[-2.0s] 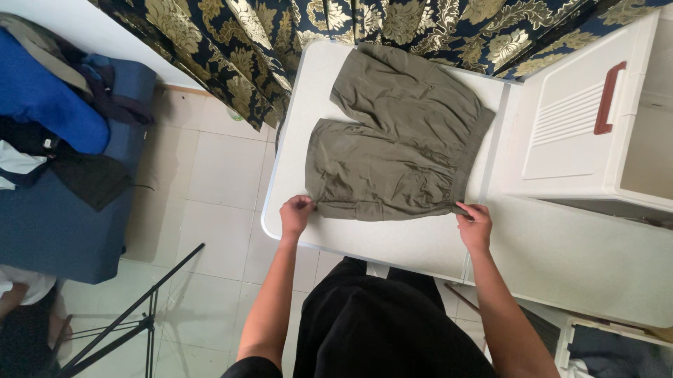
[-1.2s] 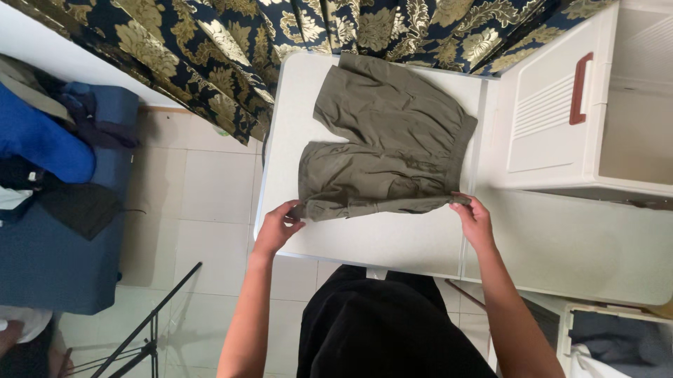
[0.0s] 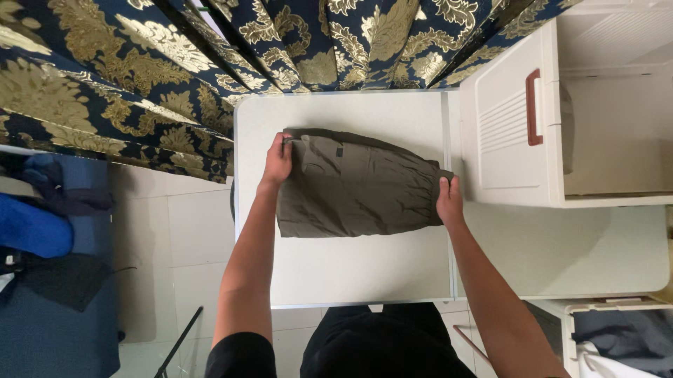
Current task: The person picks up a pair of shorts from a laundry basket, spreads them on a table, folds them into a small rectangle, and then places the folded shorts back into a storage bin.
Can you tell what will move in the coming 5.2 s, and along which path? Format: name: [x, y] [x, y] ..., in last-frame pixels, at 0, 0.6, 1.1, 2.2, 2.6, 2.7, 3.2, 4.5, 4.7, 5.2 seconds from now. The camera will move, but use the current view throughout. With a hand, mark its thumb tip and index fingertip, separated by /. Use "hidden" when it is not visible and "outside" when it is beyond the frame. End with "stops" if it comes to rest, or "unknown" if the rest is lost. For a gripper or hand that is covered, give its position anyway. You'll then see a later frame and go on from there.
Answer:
olive green cargo shorts: [360, 187] [364, 183] [362, 189] [362, 195] [365, 195] [366, 196] [376, 207] [359, 214] [361, 214] [366, 213]
left hand: [289, 140]/[289, 137] [292, 137]/[293, 132] [290, 145]/[280, 131] [290, 219]/[288, 225] [290, 222]/[287, 227] [291, 221]/[287, 227] [294, 236]/[288, 233] [299, 255]/[293, 252] [298, 256]/[292, 252] [304, 250]/[302, 247]
right hand: [445, 179]/[447, 176] [440, 169]/[446, 170] [449, 167]/[450, 173] [452, 207]/[452, 208] [456, 207]/[454, 208] [458, 208]/[455, 209] [470, 215]/[478, 209] [323, 152]/[318, 155] [318, 170]/[308, 170] [319, 183]/[303, 193]

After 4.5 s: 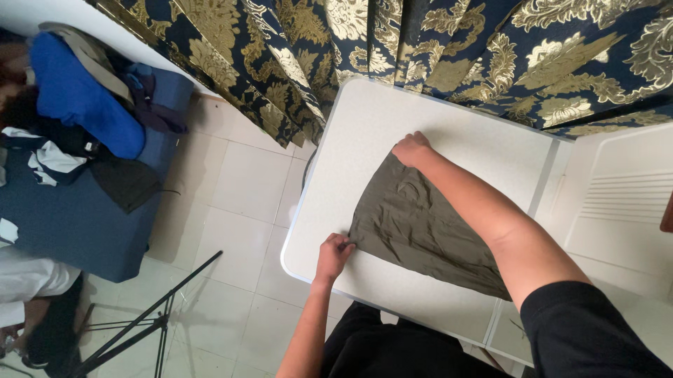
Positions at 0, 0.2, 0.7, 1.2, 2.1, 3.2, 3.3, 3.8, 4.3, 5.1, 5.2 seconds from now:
olive green cargo shorts: [423, 231] [427, 231] [439, 232] [437, 229] [417, 215] [412, 224] [411, 223] [410, 224] [426, 225] [425, 224] [431, 227]
left hand: [352, 245]/[347, 240] [353, 246]/[348, 240] [364, 243]/[363, 240] [366, 249]/[364, 240] [346, 217]/[340, 206] [339, 227]/[337, 230] [338, 228]/[336, 229] [338, 232]/[337, 227] [363, 190]/[370, 176] [404, 168]/[411, 151] [431, 200]/[443, 183]
right hand: [409, 158]/[401, 159] [399, 173]/[389, 170] [400, 186]/[381, 190] [419, 172]/[407, 164] [397, 143]/[393, 137] [381, 151]/[381, 149] [380, 151]/[378, 148] [382, 132]/[382, 131] [496, 253]/[506, 242] [499, 236]/[504, 229] [470, 235]/[482, 225]

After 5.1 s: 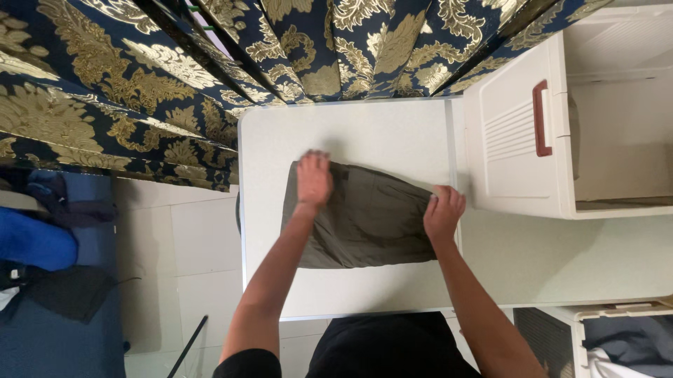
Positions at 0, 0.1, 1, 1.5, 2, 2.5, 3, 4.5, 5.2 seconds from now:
olive green cargo shorts: [364, 218] [369, 219] [369, 219] [369, 219] [369, 219] [369, 219] [369, 219] [382, 229] [381, 228]
left hand: [327, 173]/[326, 155] [363, 191]/[366, 171] [334, 191]/[322, 170] [352, 245]/[334, 225] [335, 231]/[315, 216] [387, 215]/[379, 190] [304, 205]/[288, 188] [327, 189]/[325, 181] [329, 183]/[327, 183]
right hand: [433, 197]/[435, 188] [408, 208]/[414, 194] [438, 228]/[458, 210] [436, 235]/[448, 237] [461, 229]/[469, 224] [395, 216]/[401, 195] [402, 217]/[408, 193] stops

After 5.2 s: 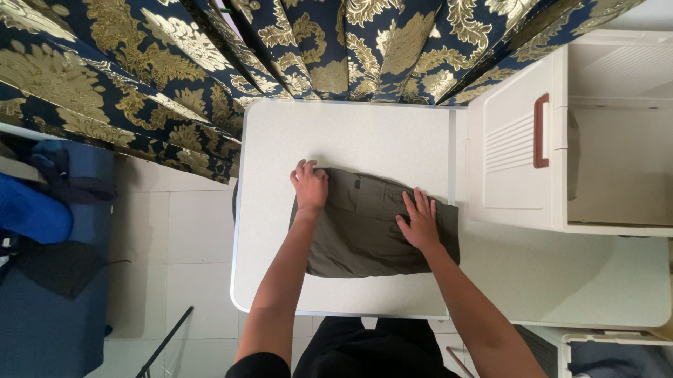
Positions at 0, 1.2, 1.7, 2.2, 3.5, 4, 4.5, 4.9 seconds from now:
left hand: [326, 177]/[324, 176] [325, 180]/[318, 179] [320, 176]/[319, 175] [326, 171]/[319, 170] [342, 198]/[341, 180] [328, 220]/[319, 199] [311, 252]/[299, 245] [297, 252]/[294, 251]
right hand: [398, 217]/[405, 193] [398, 217]/[405, 192] [397, 217]/[404, 193] [398, 217]/[405, 192] [393, 214]/[402, 196] [380, 235]/[393, 212] [440, 265]/[456, 249] [433, 269]/[449, 249]

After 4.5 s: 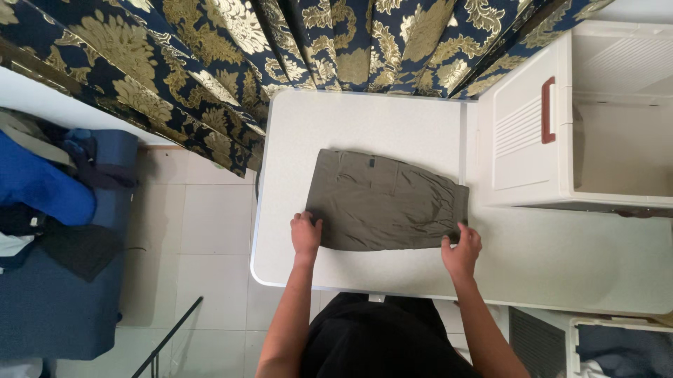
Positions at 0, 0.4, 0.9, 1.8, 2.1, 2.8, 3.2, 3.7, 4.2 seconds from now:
olive green cargo shorts: [383, 203] [381, 201] [378, 198] [366, 200] [363, 199] [360, 202] [369, 193] stops
left hand: [321, 220]/[311, 213] [309, 219]/[305, 219] [319, 237]/[305, 230] [300, 239]/[297, 236] [291, 236]/[287, 240] [283, 228]/[279, 232] [286, 222]/[280, 215] [321, 205]/[305, 186] [327, 243]/[330, 226]
right hand: [445, 237]/[461, 222] [438, 242]/[454, 223] [438, 236]/[455, 222] [322, 152]/[315, 150] [314, 147]/[320, 145] [302, 142]/[304, 143] [319, 139]/[316, 129] [425, 208]/[437, 189] [434, 223]/[439, 226]

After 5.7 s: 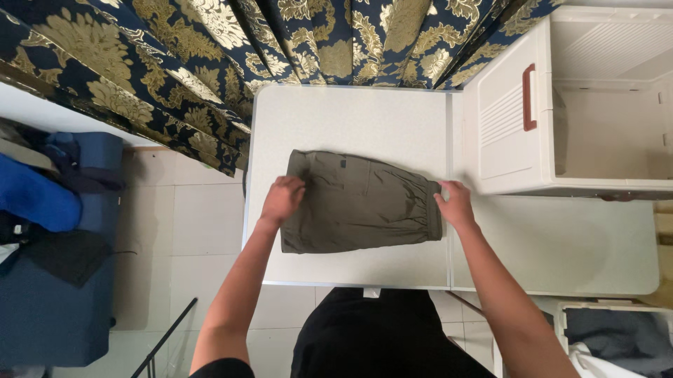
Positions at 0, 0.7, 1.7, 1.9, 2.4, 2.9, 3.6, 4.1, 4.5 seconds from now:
olive green cargo shorts: [359, 203] [360, 210] [358, 212] [359, 206] [367, 215] stops
left hand: [301, 191]/[302, 185] [311, 162]/[317, 158] [299, 181]/[302, 182] [298, 181]/[302, 182] [307, 191]/[309, 192] [307, 199]/[311, 198] [332, 200]/[328, 188] [345, 197]/[336, 173] [305, 197]/[292, 174]
right hand: [435, 194]/[439, 181] [426, 196]/[421, 184] [427, 201]/[426, 198] [424, 192]/[423, 183] [428, 198]/[433, 189] [431, 194]/[433, 189] [371, 203]/[383, 179] stops

